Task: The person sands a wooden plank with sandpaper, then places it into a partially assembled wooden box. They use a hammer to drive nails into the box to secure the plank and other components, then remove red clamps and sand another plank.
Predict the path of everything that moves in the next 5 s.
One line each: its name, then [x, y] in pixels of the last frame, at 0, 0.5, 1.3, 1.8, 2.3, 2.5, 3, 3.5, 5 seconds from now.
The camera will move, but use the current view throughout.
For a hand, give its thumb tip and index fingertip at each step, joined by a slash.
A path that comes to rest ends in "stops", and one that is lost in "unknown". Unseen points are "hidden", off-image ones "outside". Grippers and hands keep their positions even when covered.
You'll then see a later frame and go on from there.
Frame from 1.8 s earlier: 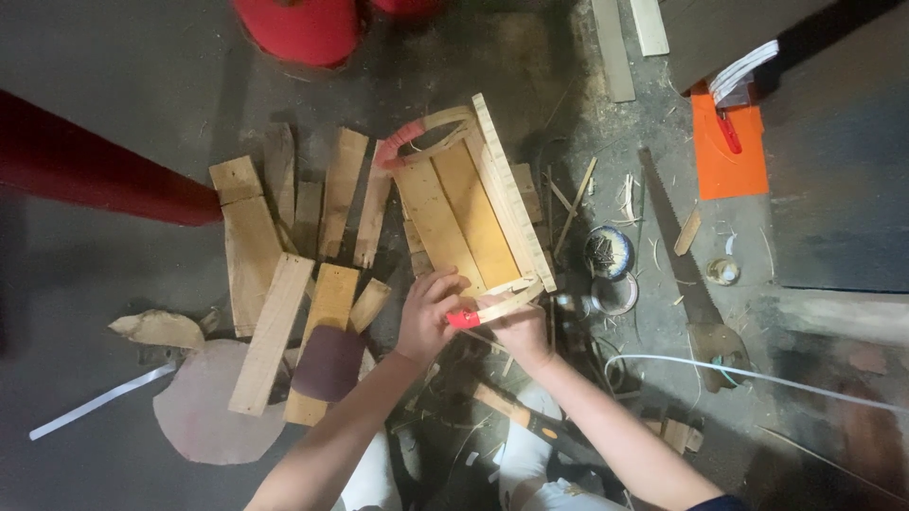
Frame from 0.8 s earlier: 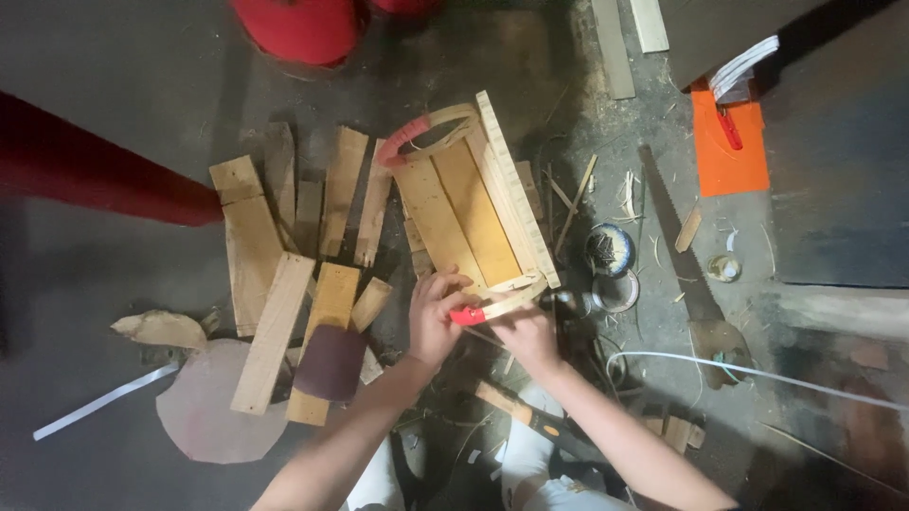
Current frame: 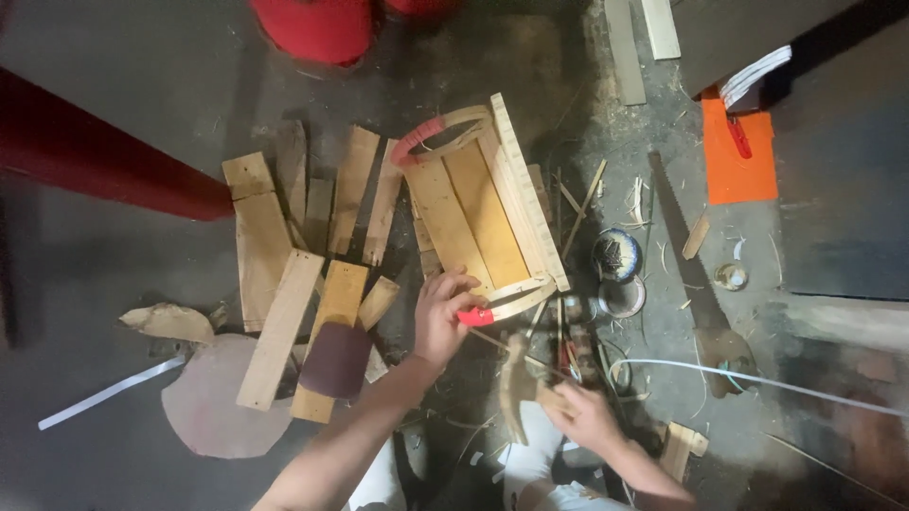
claw hammer with wooden and black handle: [565, 409] [555, 348] [555, 345] [553, 343] [555, 342] [558, 341] [560, 341] [558, 339] [557, 400]
right hand: [550, 403]/[552, 399] [529, 344]/[540, 334] [530, 343]/[542, 337] [531, 343]/[543, 334] [535, 343]/[545, 335] [534, 341]/[544, 333] [544, 343]/[553, 333] [538, 340]/[548, 333] [536, 398]/[541, 392]

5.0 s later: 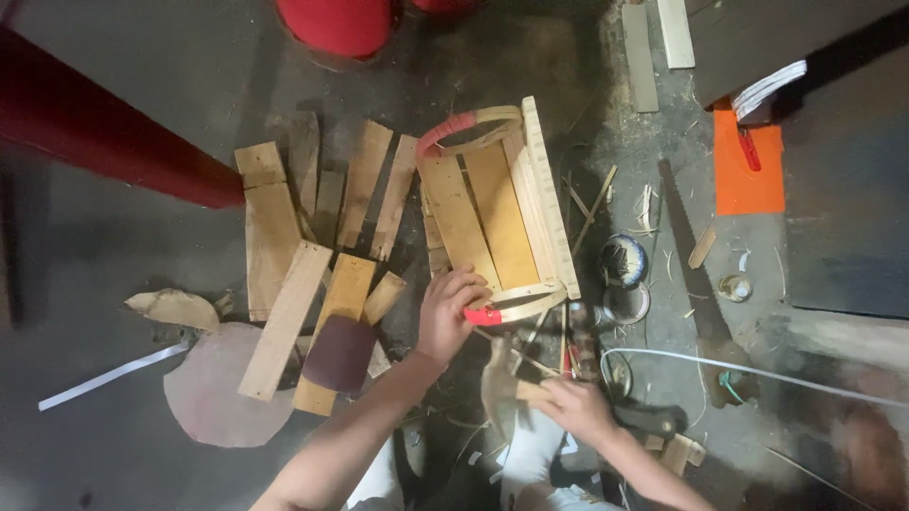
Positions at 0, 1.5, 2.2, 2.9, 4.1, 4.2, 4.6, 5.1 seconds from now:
wooden box with red-wrapped hoop handles: [496, 214] [518, 217] [506, 244] [496, 243] [485, 236] stops
left hand: [485, 301]/[487, 295] [446, 217]/[431, 183] [411, 216]/[410, 202] [397, 246]/[398, 238] [441, 302]/[432, 290] [442, 300]/[427, 285] [425, 320]/[418, 296] [428, 313]/[416, 288]
right hand: [535, 398]/[540, 392] [569, 274]/[582, 259] [572, 247]/[568, 220] [565, 221]/[551, 187] [536, 168]/[514, 127] [531, 168]/[507, 125] [523, 157]/[498, 119] [532, 145]/[497, 122]

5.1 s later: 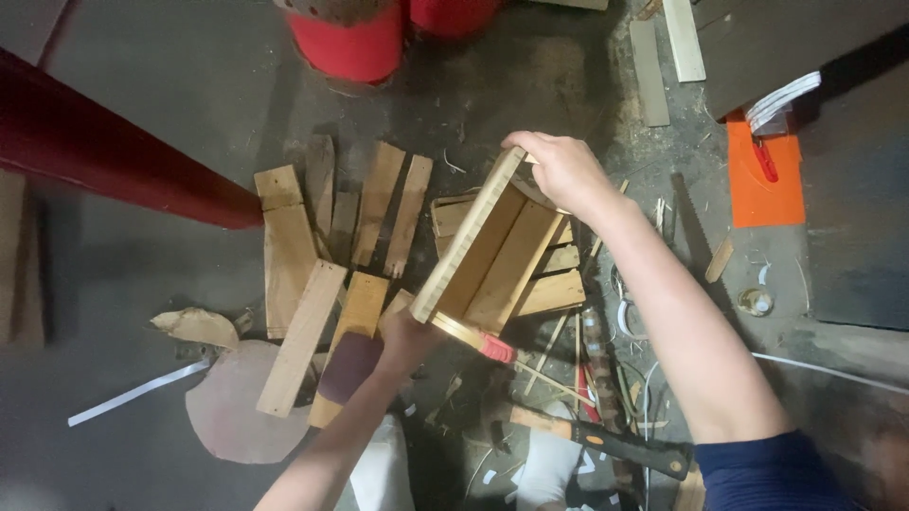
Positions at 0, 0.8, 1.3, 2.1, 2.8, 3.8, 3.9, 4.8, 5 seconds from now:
wooden box with red-wrapped hoop handles: [496, 253] [508, 244] [511, 233] [513, 234] [514, 232] [507, 236] stops
left hand: [443, 328]/[431, 303] [482, 328]/[467, 303] [486, 317]/[467, 298] [486, 310]/[468, 290] [498, 310]/[467, 283] [500, 323]/[448, 271] stops
right hand: [542, 164]/[508, 143] [535, 278]/[551, 258] [536, 277]/[547, 259] [527, 312]/[546, 252] [546, 303]/[546, 277] [626, 282]/[630, 276] [633, 280]/[634, 278] [643, 293]/[636, 281] [645, 280]/[643, 275]

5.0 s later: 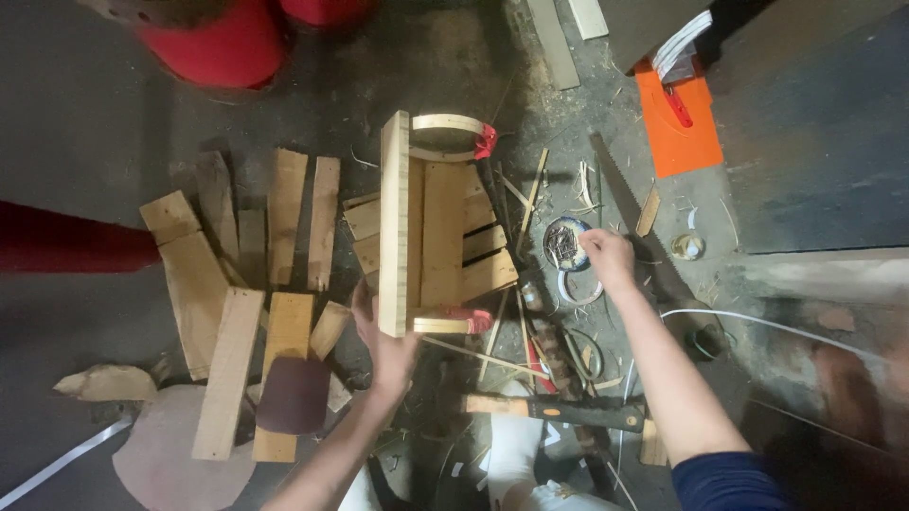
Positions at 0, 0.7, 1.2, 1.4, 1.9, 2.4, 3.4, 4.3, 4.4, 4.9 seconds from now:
small metal nail: hidden hidden hidden hidden hidden hidden hidden [582, 220] [586, 215] [523, 297]
left hand: [438, 314]/[367, 275] [434, 315]/[370, 277] [438, 311]/[378, 276] [440, 309]/[378, 276] [438, 308]/[369, 276] [435, 313]/[368, 275] [436, 312]/[362, 275] [430, 308]/[390, 282] [432, 309]/[383, 278] [433, 308]/[385, 277]
right hand: [581, 242]/[579, 237] [562, 254]/[571, 245] [585, 245]/[582, 243] [583, 247]/[579, 244] [588, 248]/[583, 237] [577, 247]/[578, 243] [565, 240]/[573, 248] [582, 222]/[586, 211] [586, 222]/[587, 207] [520, 308]/[521, 298]

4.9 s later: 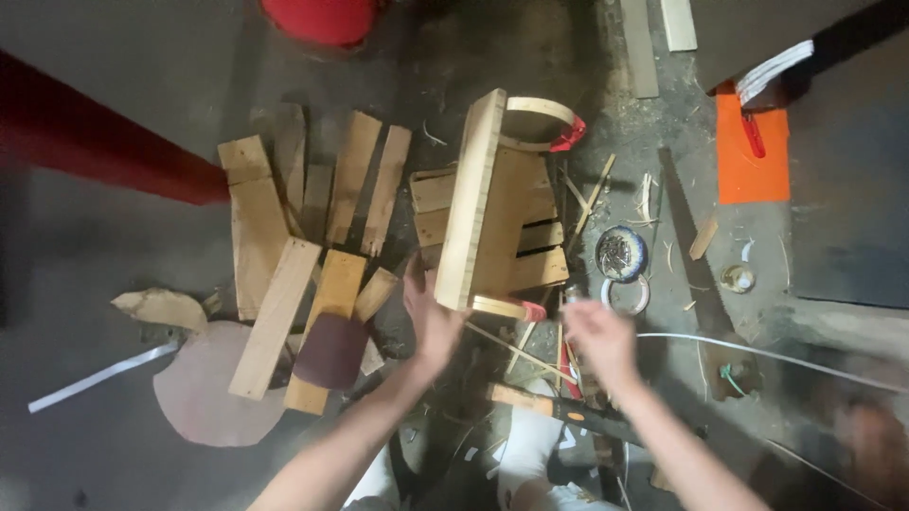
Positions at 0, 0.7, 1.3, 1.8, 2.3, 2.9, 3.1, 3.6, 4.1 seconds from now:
claw hammer with wooden and black handle: [558, 407] [558, 407] [558, 407] [558, 407] [558, 407] [561, 415] [566, 414] [551, 344] [551, 341]
left hand: [482, 296]/[441, 257] [486, 287]/[451, 267] [474, 316]/[456, 303] [488, 310]/[480, 317] [492, 305]/[479, 319] [485, 310]/[483, 302] [486, 309]/[482, 305] [483, 307]/[472, 320] [481, 307]/[473, 316]
right hand: [566, 312]/[569, 302] [498, 301]/[504, 297] [504, 306]/[504, 310] [506, 306]/[511, 296] [501, 312]/[503, 299] [528, 408]/[529, 392] [543, 405]/[542, 392] [525, 345]/[529, 329] [527, 340]/[531, 324]

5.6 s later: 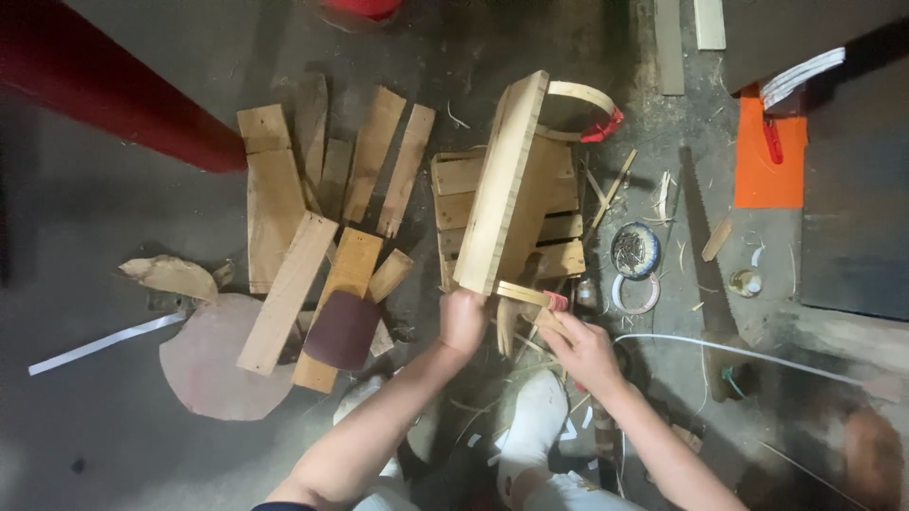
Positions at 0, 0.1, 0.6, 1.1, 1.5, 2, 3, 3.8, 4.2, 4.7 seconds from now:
wooden box with red-wrapped hoop handles: [521, 190] [522, 189] [522, 190] [522, 188] [524, 185] [524, 190] [525, 187] [525, 188] [518, 190] [480, 186]
claw hammer with wooden and black handle: [567, 335] [568, 335] [566, 331] [571, 334] [572, 335] [573, 338] [571, 338] [567, 334] [553, 394] [565, 400]
left hand: [487, 297]/[482, 304] [487, 298]/[482, 303] [489, 303]/[484, 304] [487, 300]/[484, 303] [484, 303]/[483, 302] [486, 306]/[487, 305] [479, 304]/[477, 314] [481, 305]/[479, 314] [481, 305]/[490, 283] [476, 316]/[476, 297]
right hand: [538, 332]/[542, 318] [540, 330]/[544, 318] [537, 328]/[545, 319] [541, 332]/[548, 316] [545, 332]/[552, 318] [551, 339]/[553, 328] [543, 334]/[548, 318] [542, 334]/[548, 321] [517, 384]/[522, 377] [522, 293]/[552, 241]

